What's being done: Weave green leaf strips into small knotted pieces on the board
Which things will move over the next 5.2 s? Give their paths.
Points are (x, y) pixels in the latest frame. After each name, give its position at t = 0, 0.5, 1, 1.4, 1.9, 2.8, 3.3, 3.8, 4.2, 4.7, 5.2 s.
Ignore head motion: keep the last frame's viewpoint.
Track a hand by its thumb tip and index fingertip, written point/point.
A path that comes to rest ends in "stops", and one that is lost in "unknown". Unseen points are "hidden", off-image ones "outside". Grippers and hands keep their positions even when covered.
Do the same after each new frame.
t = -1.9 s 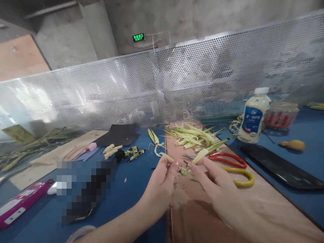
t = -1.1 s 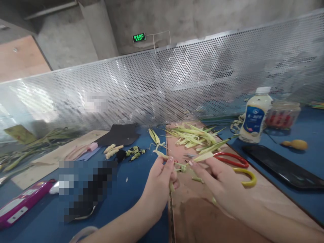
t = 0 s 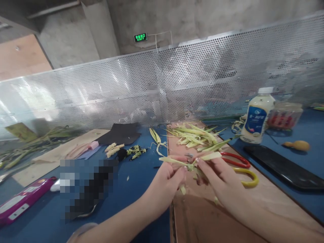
knotted green leaf strip piece: (190, 166) (188, 168) (188, 166) (190, 169) (187, 170) (189, 173) (186, 167) (185, 164) (187, 163) (187, 167) (188, 169)
left hand: (187, 166)/(187, 162) (182, 160)/(181, 167) (182, 159)/(181, 166) (195, 172)/(189, 168) (192, 173)/(187, 171) (193, 179)/(190, 178) (182, 163)/(182, 160) (178, 158)/(177, 157) (180, 161)/(180, 161) (191, 173)/(183, 178) (193, 179)/(183, 180)
right hand: (197, 160)/(196, 164) (197, 165)/(194, 167) (198, 163)/(197, 169) (196, 164)/(196, 171) (199, 154)/(196, 146) (191, 163)/(191, 168) (188, 166)/(192, 168) (188, 161)/(192, 166) (189, 160)/(197, 168) (188, 162)/(191, 167) (189, 162)/(192, 168)

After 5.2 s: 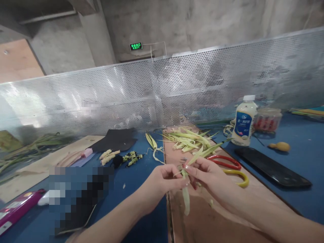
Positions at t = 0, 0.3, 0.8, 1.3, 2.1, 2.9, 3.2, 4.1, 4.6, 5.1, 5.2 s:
knotted green leaf strip piece: (184, 173) (185, 174) (185, 173) (186, 174) (184, 170) (184, 169) (184, 170) (177, 164) (180, 165) (182, 170) (183, 168)
left hand: (189, 183)/(179, 184) (189, 186)/(181, 185) (190, 182)/(181, 182) (191, 187)/(181, 186) (183, 168)/(182, 179) (178, 165)/(178, 177) (179, 165)/(178, 177) (179, 163)/(176, 172) (183, 167)/(177, 175) (187, 171)/(180, 179) (185, 170)/(181, 177)
right hand: (185, 166)/(188, 172) (186, 168)/(188, 175) (187, 165)/(191, 172) (187, 166)/(190, 172) (189, 168)/(188, 170) (190, 167)/(188, 170) (190, 168)/(188, 171) (210, 144)/(218, 147) (196, 160)/(196, 174) (186, 172)/(187, 181) (187, 171)/(189, 180)

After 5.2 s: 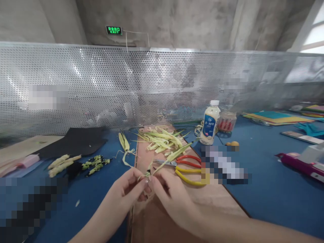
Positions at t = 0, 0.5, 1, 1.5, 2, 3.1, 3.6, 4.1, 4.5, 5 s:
knotted green leaf strip piece: (148, 176) (150, 177) (148, 178) (150, 180) (152, 180) (146, 189) (149, 199) (151, 202) (161, 193) (166, 195)
left hand: (149, 179)/(145, 187) (151, 182)/(148, 193) (148, 181)/(142, 196) (148, 183)/(143, 201) (147, 181)/(142, 200) (147, 182)/(143, 196) (148, 186)/(146, 200) (152, 191)/(151, 204) (156, 196)/(156, 207) (162, 206)/(159, 228)
right hand: (153, 178)/(153, 188) (155, 175)/(157, 183) (154, 178)/(158, 184) (156, 180)/(154, 183) (157, 178)/(162, 187) (159, 201)/(157, 192) unknown

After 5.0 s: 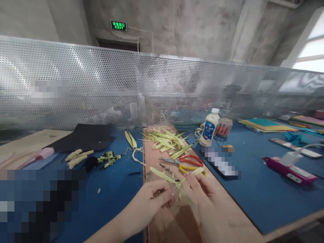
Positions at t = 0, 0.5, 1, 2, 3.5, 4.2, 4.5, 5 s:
knotted green leaf strip piece: (178, 184) (172, 182) (167, 192) (173, 192) (175, 180) (171, 184) stops
left hand: (175, 192)/(173, 207) (169, 183)/(169, 198) (165, 177)/(166, 182) (175, 190)/(176, 191) (169, 189)/(169, 186) (170, 188)/(166, 186) (170, 188)/(166, 186) (172, 184)/(171, 187)
right hand: (189, 177)/(185, 181) (174, 188)/(175, 190) (168, 198)/(168, 201) (177, 192)/(174, 191) (189, 197)/(185, 189) (179, 199)/(172, 189) (175, 199)/(169, 188) (175, 199)/(172, 188)

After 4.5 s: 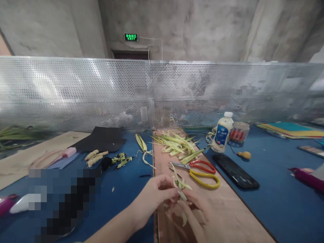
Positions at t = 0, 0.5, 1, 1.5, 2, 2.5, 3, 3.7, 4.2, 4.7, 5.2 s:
knotted green leaf strip piece: (181, 189) (182, 189) (181, 185) (178, 185) (180, 188) (184, 195) (185, 199) (184, 196) (186, 194) (187, 195) (183, 192)
left hand: (180, 192)/(176, 190) (182, 189)/(181, 191) (183, 194)/(179, 197) (182, 191)/(173, 187) (182, 197)/(180, 184) (184, 208)/(186, 194) (187, 211)/(191, 199) (190, 208)/(189, 198) (187, 199)/(187, 194) (189, 199)/(188, 192) (190, 203)/(187, 191)
right hand: (185, 205)/(179, 193) (186, 205)/(182, 193) (187, 204)/(183, 194) (185, 205)/(180, 191) (187, 204)/(179, 204) (192, 201)/(189, 202) (192, 202)/(190, 199) (193, 201)/(191, 196) (197, 196)/(198, 178) (199, 203)/(199, 197) (188, 197)/(195, 197)

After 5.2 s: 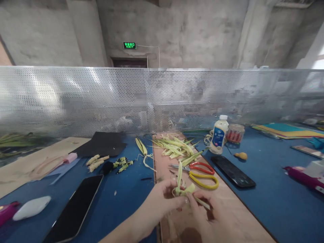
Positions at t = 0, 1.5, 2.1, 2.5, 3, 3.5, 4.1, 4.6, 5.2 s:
knotted green leaf strip piece: (184, 192) (186, 199) (181, 197) (184, 196) (183, 194) (177, 196) (178, 200) (181, 199) (182, 197)
left hand: (190, 201)/(187, 191) (190, 215)/(196, 207) (194, 215)/(192, 203) (188, 201)/(188, 200) (189, 206)/(188, 196) (181, 203)/(186, 194) (180, 209)/(190, 204) (177, 197)/(186, 194) (183, 191)/(191, 198)
right hand: (189, 197)/(195, 197) (186, 197)/(184, 192) (188, 199)/(187, 198) (196, 199)/(189, 193) (194, 199)/(192, 196) (184, 195)/(183, 198) (182, 197)/(184, 196) (185, 194)/(187, 183) (182, 195)/(183, 182)

